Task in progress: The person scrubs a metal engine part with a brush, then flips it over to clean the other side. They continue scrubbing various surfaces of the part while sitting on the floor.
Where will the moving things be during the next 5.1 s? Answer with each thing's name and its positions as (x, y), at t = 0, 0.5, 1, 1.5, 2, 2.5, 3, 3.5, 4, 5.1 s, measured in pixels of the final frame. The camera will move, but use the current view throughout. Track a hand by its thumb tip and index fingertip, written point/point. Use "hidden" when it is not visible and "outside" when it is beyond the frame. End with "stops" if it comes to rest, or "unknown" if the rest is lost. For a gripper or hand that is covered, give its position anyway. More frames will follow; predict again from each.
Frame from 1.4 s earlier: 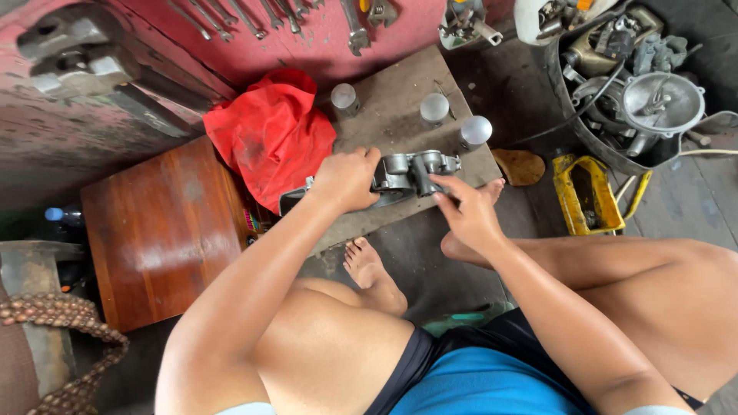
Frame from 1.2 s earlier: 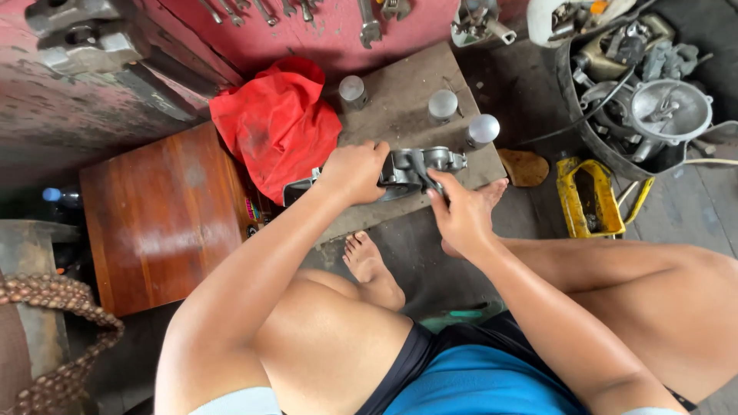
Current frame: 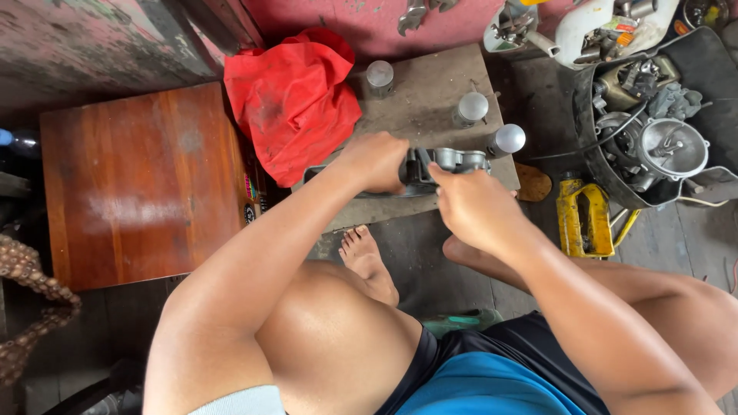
slim dark gray scrubbing tool: (431, 173) (491, 157) (488, 159) (488, 162) (506, 160) (491, 157) (499, 151) (495, 161) (492, 144) (495, 157)
right hand: (447, 193)/(433, 176) (476, 159)/(455, 148) (463, 169)/(466, 174) (465, 166)/(462, 170) (476, 167)/(474, 165) (466, 165)/(463, 167) (467, 163)/(467, 164) (466, 165)/(462, 167) (464, 156)/(460, 156) (466, 162)/(459, 163)

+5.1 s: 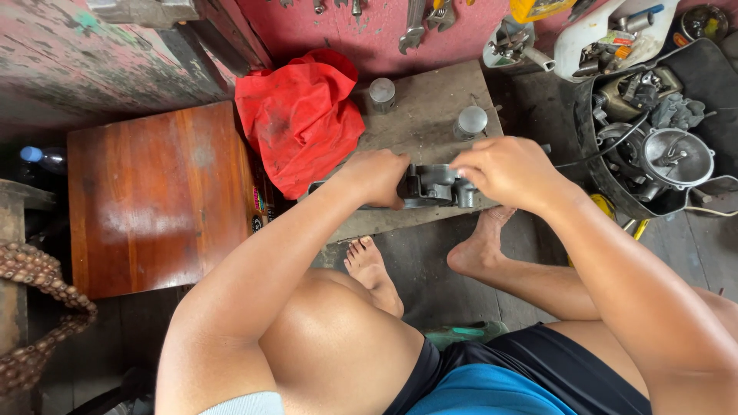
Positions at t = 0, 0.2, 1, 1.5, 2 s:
slim dark gray scrubbing tool: (491, 165) (488, 161) (498, 169) (493, 169) (453, 184)
right hand: (463, 170)/(457, 171) (462, 169)/(454, 172) (468, 168)/(461, 165) (460, 165)/(458, 165) (451, 188)/(452, 186)

